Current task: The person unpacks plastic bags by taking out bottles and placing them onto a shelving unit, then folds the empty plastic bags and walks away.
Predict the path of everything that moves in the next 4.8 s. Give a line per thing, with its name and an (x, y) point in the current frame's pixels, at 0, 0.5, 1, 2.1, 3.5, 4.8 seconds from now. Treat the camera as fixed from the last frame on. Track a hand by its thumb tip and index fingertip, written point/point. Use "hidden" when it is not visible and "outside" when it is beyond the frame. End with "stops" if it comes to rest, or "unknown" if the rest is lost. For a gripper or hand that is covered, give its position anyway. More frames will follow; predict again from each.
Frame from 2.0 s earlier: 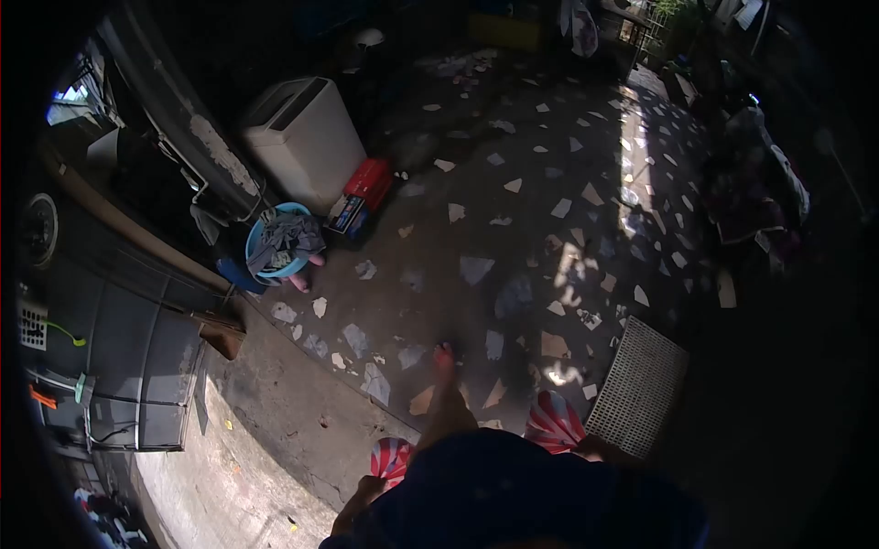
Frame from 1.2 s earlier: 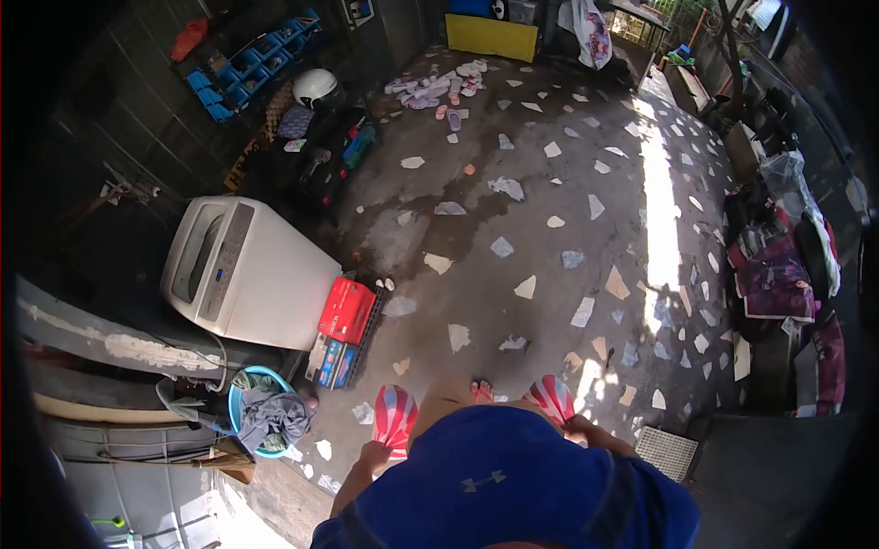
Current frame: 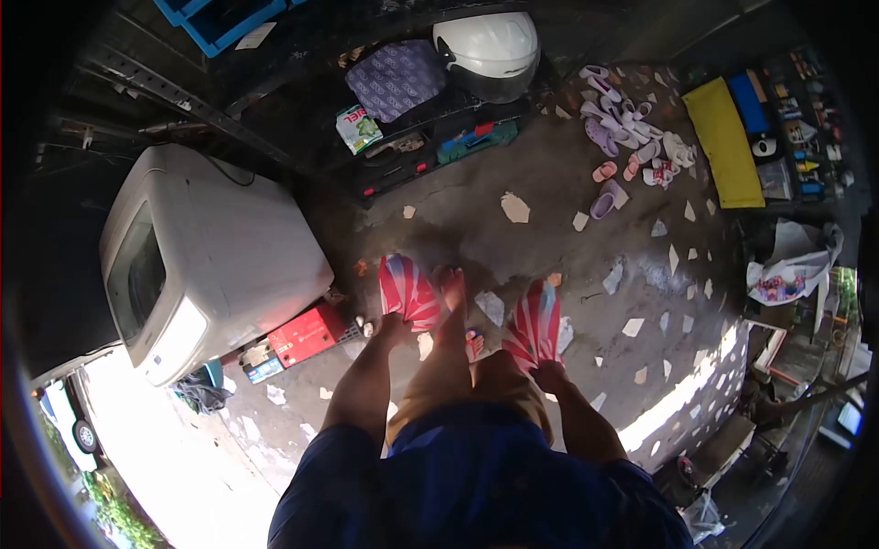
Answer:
red and white striped plastic bag: (408, 291) (429, 224) (432, 208) (421, 238) (420, 252) (429, 242)
red and white striped plastic bag: (536, 324) (481, 211) (468, 187) (466, 195) stops
dark blue gallon jug: hidden hidden hidden (414, 222) (399, 233) (418, 217)
left hand: (413, 322)/(405, 326) (438, 249)/(430, 254) (433, 210)/(428, 214) (389, 226)/(383, 232) (390, 275)/(370, 259) (395, 277)/(379, 256)
right hand: (528, 372)/(535, 370) (494, 242)/(501, 243) (470, 199)/(470, 190) (418, 217)/(418, 205) (396, 244)/(388, 231) (446, 254)/(451, 242)

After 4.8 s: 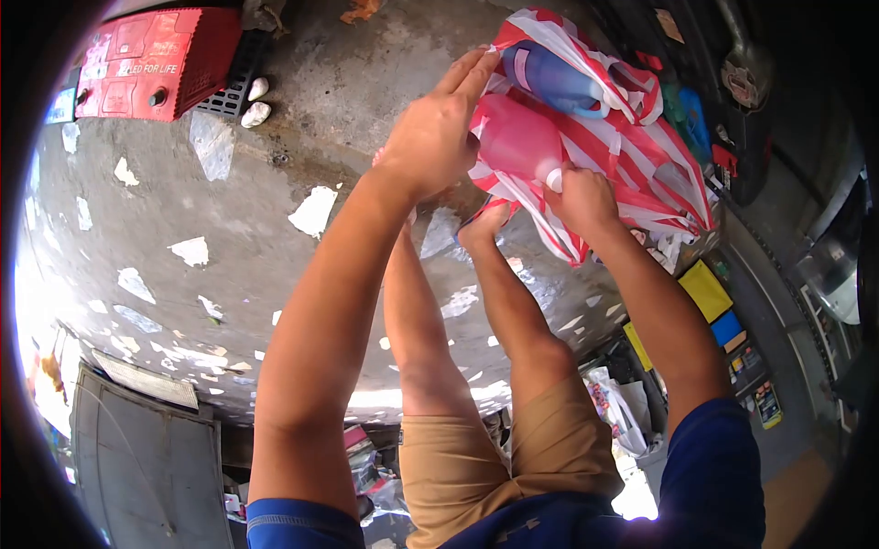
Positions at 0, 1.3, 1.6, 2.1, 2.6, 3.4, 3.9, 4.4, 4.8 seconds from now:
red and white striped plastic bag: (556, 144) (551, 148) (547, 139) (548, 134) (544, 109) stops
left hand: (459, 129)/(494, 59) (452, 134)/(457, 102) (448, 139)/(450, 120) (456, 143)/(443, 117) (401, 351)/(395, 353) (438, 373)/(438, 379) (425, 366)/(423, 363) (485, 395)/(471, 379) (520, 432)/(515, 404)
right hand: (543, 185)/(567, 181) (546, 175)/(581, 179) (546, 177)/(582, 181) (549, 176)/(583, 178) (637, 251)/(640, 239) (623, 273)/(627, 263) (601, 317)/(604, 302) (631, 343)/(635, 326) (710, 322)/(712, 306)

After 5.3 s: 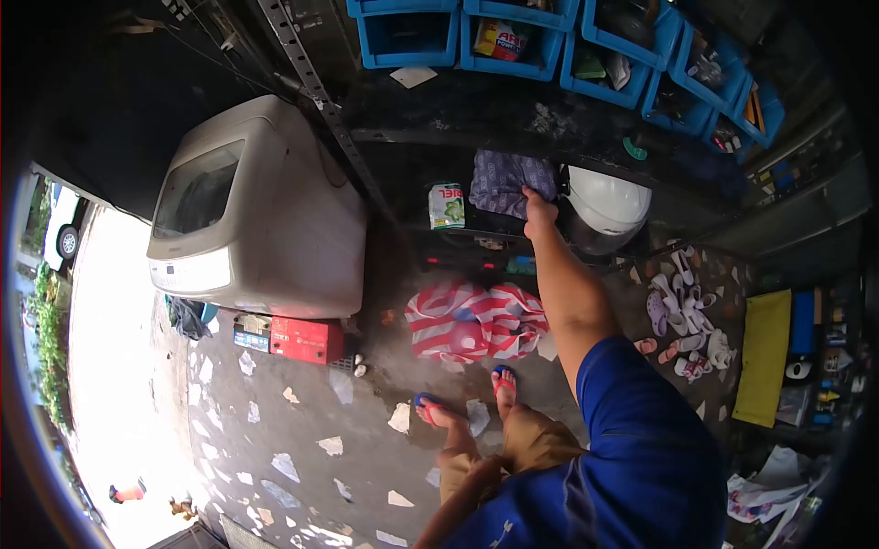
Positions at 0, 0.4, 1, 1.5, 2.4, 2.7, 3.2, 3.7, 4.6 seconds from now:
purple patterned pouch: (512, 184) (504, 293) (555, 444) (539, 436) (570, 384) (556, 355) (690, 248) hidden hidden
left hand: (471, 427)/(461, 416) (474, 298)/(466, 274) (490, 404)/(543, 395) (491, 405)/(548, 401) (517, 331)/(594, 331) (546, 324)/(554, 292) (813, 311)/(715, 224) unknown
right hand: (520, 185)/(538, 198) (530, 306)/(542, 267) (586, 462)/(596, 405) (588, 422)/(565, 395) (656, 328)/(574, 329) (652, 312)/(586, 286) (726, 215)/(669, 181) (615, 354)/(620, 340) (645, 347)/(638, 354)

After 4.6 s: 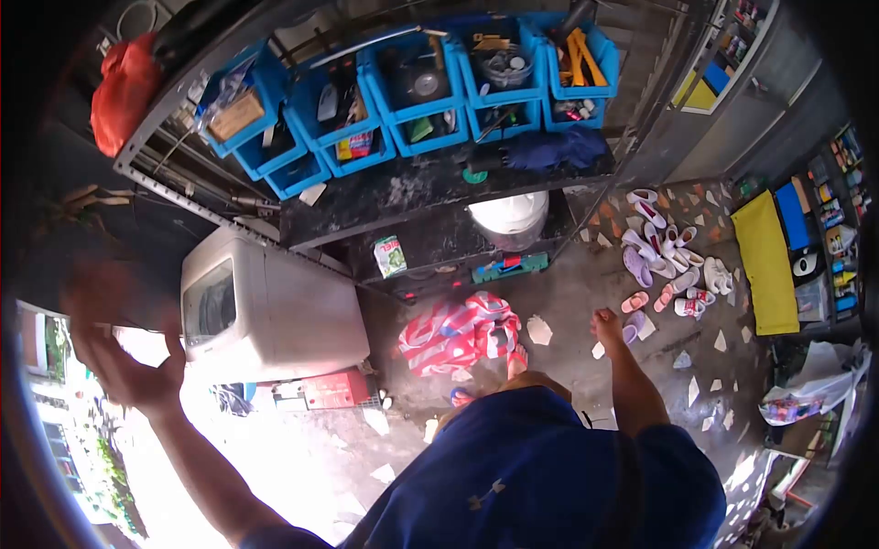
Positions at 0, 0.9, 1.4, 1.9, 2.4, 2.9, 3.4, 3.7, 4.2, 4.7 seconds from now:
pink gallon jug: hidden (452, 350) (452, 350) (452, 350) (452, 350) (456, 347) (431, 367) (399, 345) (370, 245) (362, 225)
green and white detergent sachet: (390, 255) (390, 257) (394, 314) (383, 422) (416, 454) (436, 471) (419, 444) (418, 447) (425, 451) (431, 438)
left hand: (155, 290)/(110, 270) (470, 446)/(478, 454) (401, 333)/(396, 324) (385, 427)/(382, 427) (418, 463)/(410, 458) (436, 474)/(433, 474) (421, 453)/(416, 449) (421, 454)/(416, 452) (429, 457)/(426, 456) (434, 442)/(431, 442)
right hand: (593, 312)/(590, 319) (391, 258)/(399, 250) (407, 328)/(404, 309) (514, 388)/(516, 378) (454, 358)/(455, 358) (456, 357)/(466, 353) (431, 378)/(440, 351) (393, 330)/(395, 313) (360, 219)/(363, 206) (339, 182)/(346, 165)

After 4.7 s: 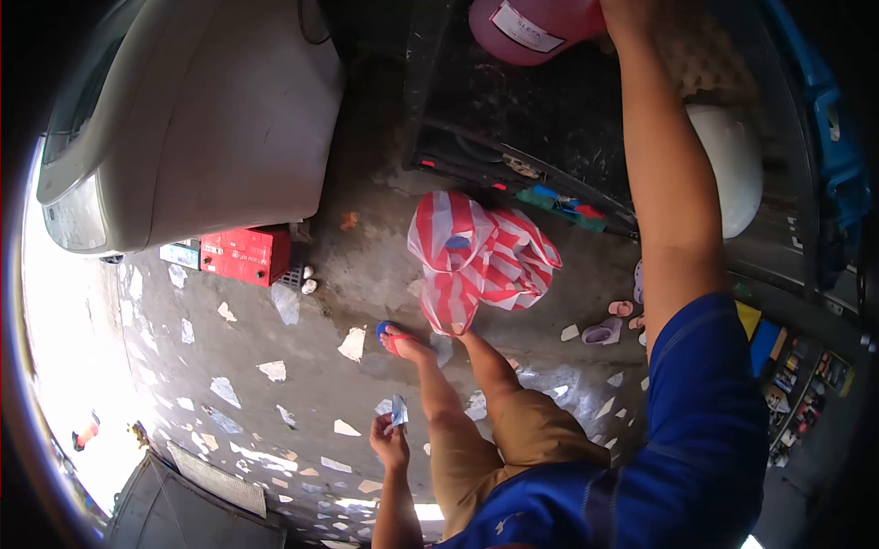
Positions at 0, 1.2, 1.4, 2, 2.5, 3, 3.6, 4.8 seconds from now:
red and white striped plastic bag: (448, 258) (448, 258) (448, 258) (448, 258) (448, 258) (435, 294) (423, 287) (452, 287)
pink gallon jug: (530, 23) (532, 58) stops
dark blue gallon jug: (457, 244) (457, 244) (457, 244) (444, 251) (481, 336) (624, 124) (650, 74) hidden
green and white detergent sachet: (396, 413) (409, 399) (414, 391) (424, 306) (426, 358) (424, 362) (428, 359) (463, 357)
left hand: (398, 419)/(393, 417) (411, 409)/(407, 405) (417, 405)/(415, 402) (416, 312)/(418, 295) (420, 361)/(422, 346) (420, 364)/(417, 354) (421, 364)/(420, 364) (456, 365)/(455, 358)
right hand: outside (647, 62)/(685, 43) (498, 271)/(494, 267) (445, 258)/(457, 230) (527, 351)/(526, 307) (702, 92)/(705, 87) (709, 33)/(717, 37) (505, 245)/(502, 243)

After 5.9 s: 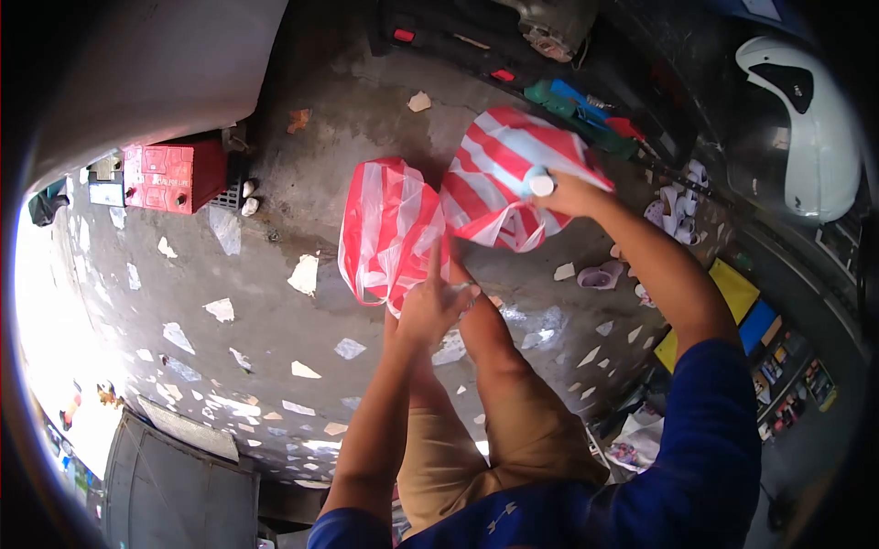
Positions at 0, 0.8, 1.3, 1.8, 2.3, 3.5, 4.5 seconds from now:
red and white striped plastic bag: (391, 233) (412, 231) (381, 221) (370, 229) (371, 224) (398, 217) (399, 242)
light turquoise gallon jug: (519, 172) (739, 169) hidden hidden hidden (797, 79) (792, 104)
green and white detergent sachet: (460, 298) (477, 309) (403, 353) (390, 340) (372, 341) (390, 353) (399, 355)
white motorcycle helmet: (797, 130) (797, 130) (797, 130) (797, 130) (797, 130) (816, 194) hidden
left hand: (476, 292)/(434, 238) (490, 307)/(465, 251) (417, 349)/(387, 309) (409, 348)/(406, 333) (392, 344)/(368, 301) (416, 345)/(396, 308) (418, 347)/(409, 329)

